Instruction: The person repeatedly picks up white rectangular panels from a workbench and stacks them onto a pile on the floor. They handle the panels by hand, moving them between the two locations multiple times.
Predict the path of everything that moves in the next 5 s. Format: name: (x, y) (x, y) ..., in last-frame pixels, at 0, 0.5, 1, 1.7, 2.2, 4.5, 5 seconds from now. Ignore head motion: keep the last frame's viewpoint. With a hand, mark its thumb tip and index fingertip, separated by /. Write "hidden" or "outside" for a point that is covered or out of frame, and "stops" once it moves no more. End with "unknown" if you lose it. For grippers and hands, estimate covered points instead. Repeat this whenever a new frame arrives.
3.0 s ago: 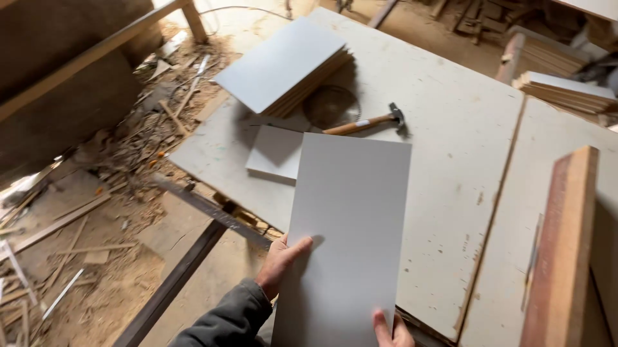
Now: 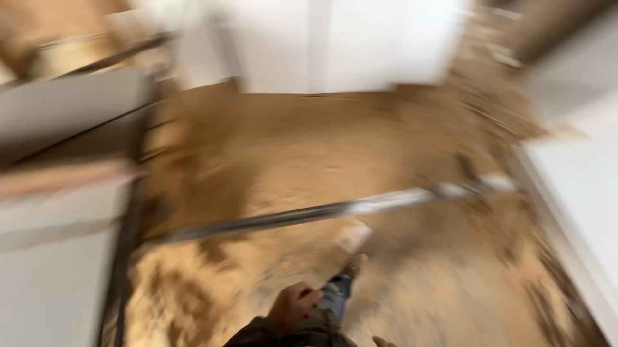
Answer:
white rectangular panel: hidden outside outside outside outside (423, 254) (300, 271)
left hand: (321, 293)/(316, 300) (451, 249)/(443, 253) (584, 255)/(568, 257) outside outside (322, 293)/(337, 298) (191, 314)/(204, 300)

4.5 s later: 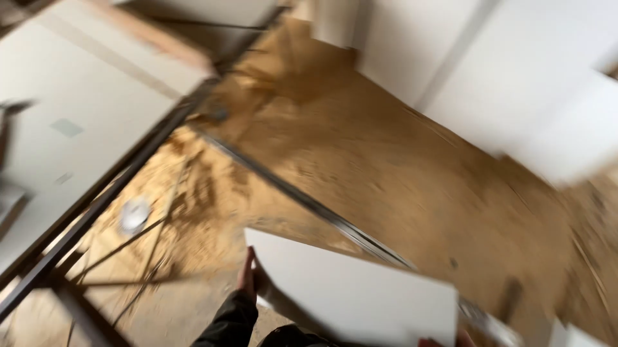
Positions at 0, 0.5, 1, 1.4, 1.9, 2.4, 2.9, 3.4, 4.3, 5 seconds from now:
white rectangular panel: (352, 294) (229, 211) (212, 119) (213, 90) (208, 64) (200, 56) (187, 47) (185, 45) (178, 42) (159, 34)
left hand: (255, 250)/(266, 265) (148, 178)/(169, 180) (126, 69)/(144, 74) (146, 49)/(162, 58) (173, 45)/(166, 55) (176, 50)/(169, 57) (171, 48)/(164, 55) stops

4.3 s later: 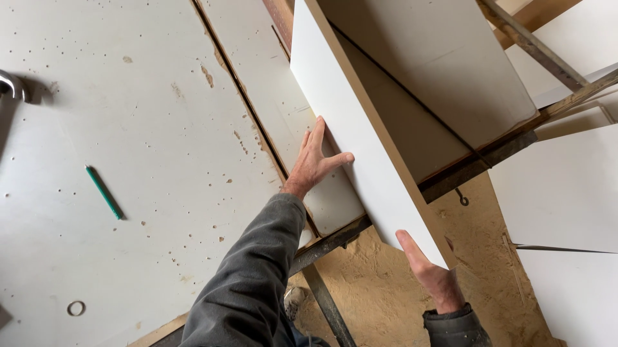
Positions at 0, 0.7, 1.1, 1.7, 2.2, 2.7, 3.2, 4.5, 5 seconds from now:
white rectangular panel: (362, 130) (344, 111) (338, 96) (325, 83) (314, 68) (312, 63) (316, 66) (311, 55) (311, 53)
left hand: (352, 158)/(321, 122) (351, 154)/(321, 121) (349, 149)/(320, 120) (344, 145)/(319, 119) (341, 145)/(316, 119) (335, 132)/(310, 106) (331, 120)/(306, 97) (299, 77)/(295, 73) (298, 73)/(292, 70)
right hand: (404, 239)/(402, 231) (385, 208)/(382, 199) (373, 187)/(375, 181) (358, 161)/(360, 156) (342, 135)/(345, 129) (335, 115)/(339, 108) (330, 101)/(333, 96) (315, 71)/(318, 68) (312, 67)/(317, 65)

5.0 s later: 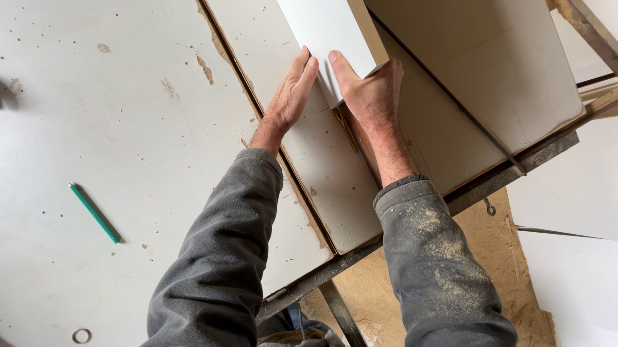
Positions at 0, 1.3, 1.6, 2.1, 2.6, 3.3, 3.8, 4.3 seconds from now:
white rectangular panel: (330, 34) outside (275, 11) outside (482, 288) (393, 168) (383, 148) (378, 143)
left hand: (314, 58)/(303, 49) (296, 60)/(292, 47) (277, 101)/(195, 6) outside (406, 263)/(401, 232) (372, 200)/(347, 128) (368, 193)/(340, 121) (367, 191)/(338, 115)
right hand: (334, 55)/(339, 52) (324, 42)/(333, 27) (337, 141)/(347, 141) unknown

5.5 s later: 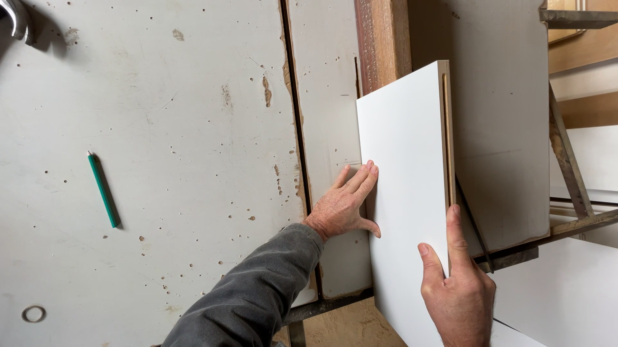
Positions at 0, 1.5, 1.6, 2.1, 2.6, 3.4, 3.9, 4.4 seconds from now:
white rectangular panel: (408, 204) (403, 193) (399, 186) (406, 165) (411, 147) (411, 122) (409, 114) (410, 107)
left hand: (376, 243)/(374, 168) (376, 229)/(368, 150) (376, 223)/(367, 145) (373, 193)/(366, 112) (371, 184)/(368, 101) (370, 178)/(366, 93) (369, 175)/(365, 88) (367, 163)/(364, 76)

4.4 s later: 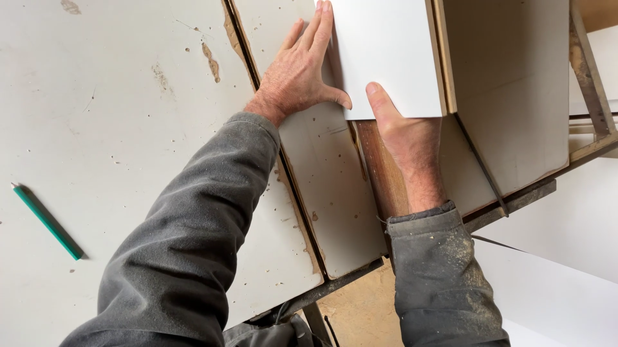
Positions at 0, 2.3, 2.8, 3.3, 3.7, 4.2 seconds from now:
left hand: (348, 117)/(325, 5) outside outside outside outside outside

